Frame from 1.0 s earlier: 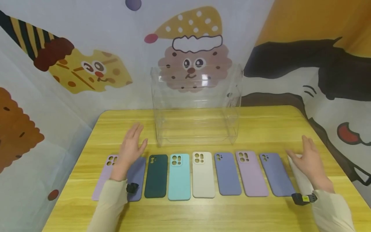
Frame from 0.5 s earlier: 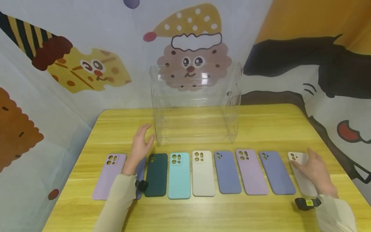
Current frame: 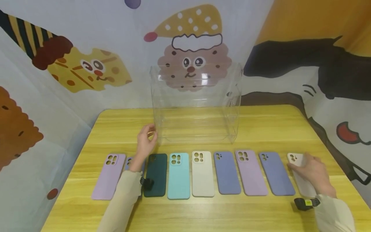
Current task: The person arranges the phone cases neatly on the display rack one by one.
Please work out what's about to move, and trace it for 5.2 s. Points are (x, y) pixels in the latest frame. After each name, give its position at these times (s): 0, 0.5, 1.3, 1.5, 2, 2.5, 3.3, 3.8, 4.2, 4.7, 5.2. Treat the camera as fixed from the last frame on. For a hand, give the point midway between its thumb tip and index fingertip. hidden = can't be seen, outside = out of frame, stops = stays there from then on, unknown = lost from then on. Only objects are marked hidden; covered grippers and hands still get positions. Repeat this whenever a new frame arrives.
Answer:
white phone case: (303, 175) (303, 175) (299, 165) (297, 162) (290, 155) (279, 146) (249, 129) (221, 118) (195, 102) (173, 82) (170, 76)
right hand: (301, 161) (301, 160) (298, 150) (296, 146) (289, 139) (277, 131) (248, 113) (220, 101) (194, 85) (172, 63) (170, 59)

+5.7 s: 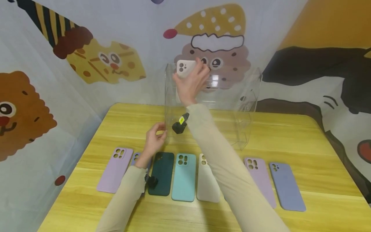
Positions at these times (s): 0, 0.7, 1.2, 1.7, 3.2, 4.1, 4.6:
right hand: (187, 65) (187, 68) (194, 67) (203, 75) (238, 119) (273, 147) (285, 161)

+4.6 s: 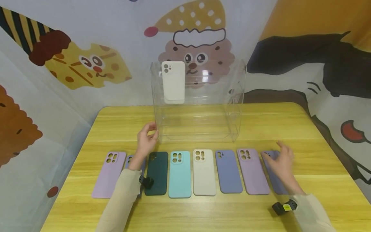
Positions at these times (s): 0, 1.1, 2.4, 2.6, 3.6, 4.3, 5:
periwinkle blue phone case: (279, 172) (278, 172) (266, 148) (259, 143) (227, 122) (209, 96) (203, 74)
right hand: (274, 149) (275, 156) (265, 132) (259, 126) (225, 105) (208, 79) (205, 56)

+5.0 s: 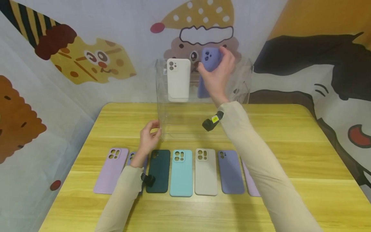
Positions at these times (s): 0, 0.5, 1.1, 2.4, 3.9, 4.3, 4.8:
periwinkle blue phone case: (209, 73) (207, 73) (204, 80) stops
right hand: (211, 54) (209, 55) (206, 64) (206, 67) (214, 113) (223, 124) (236, 135)

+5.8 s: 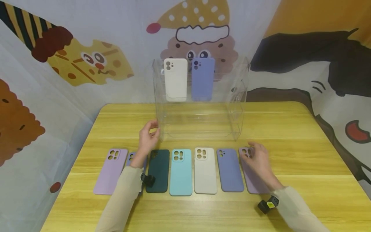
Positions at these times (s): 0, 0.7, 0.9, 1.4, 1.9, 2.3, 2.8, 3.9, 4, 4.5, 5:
lilac phone case: (254, 171) (255, 171) (255, 171) (256, 168) (256, 159) (254, 149) (250, 128) (234, 67) (234, 64) (232, 62) (231, 73)
right hand: (247, 149) (248, 153) (249, 153) (250, 149) (250, 141) (249, 131) (247, 111) (236, 45) (236, 43) (236, 41) (232, 55)

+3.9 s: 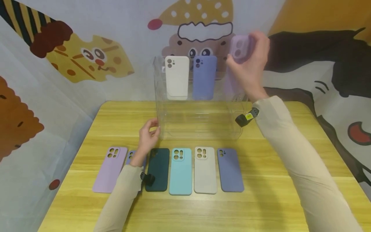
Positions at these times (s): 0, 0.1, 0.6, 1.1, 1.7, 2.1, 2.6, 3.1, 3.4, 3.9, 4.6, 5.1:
lilac phone case: (237, 66) (237, 63) (235, 60) (234, 72) (233, 77) stops
right hand: (240, 44) (240, 41) (239, 39) (236, 53) (234, 59) (235, 60) (238, 64) (242, 80) (242, 94) (241, 118) (234, 145) (230, 151)

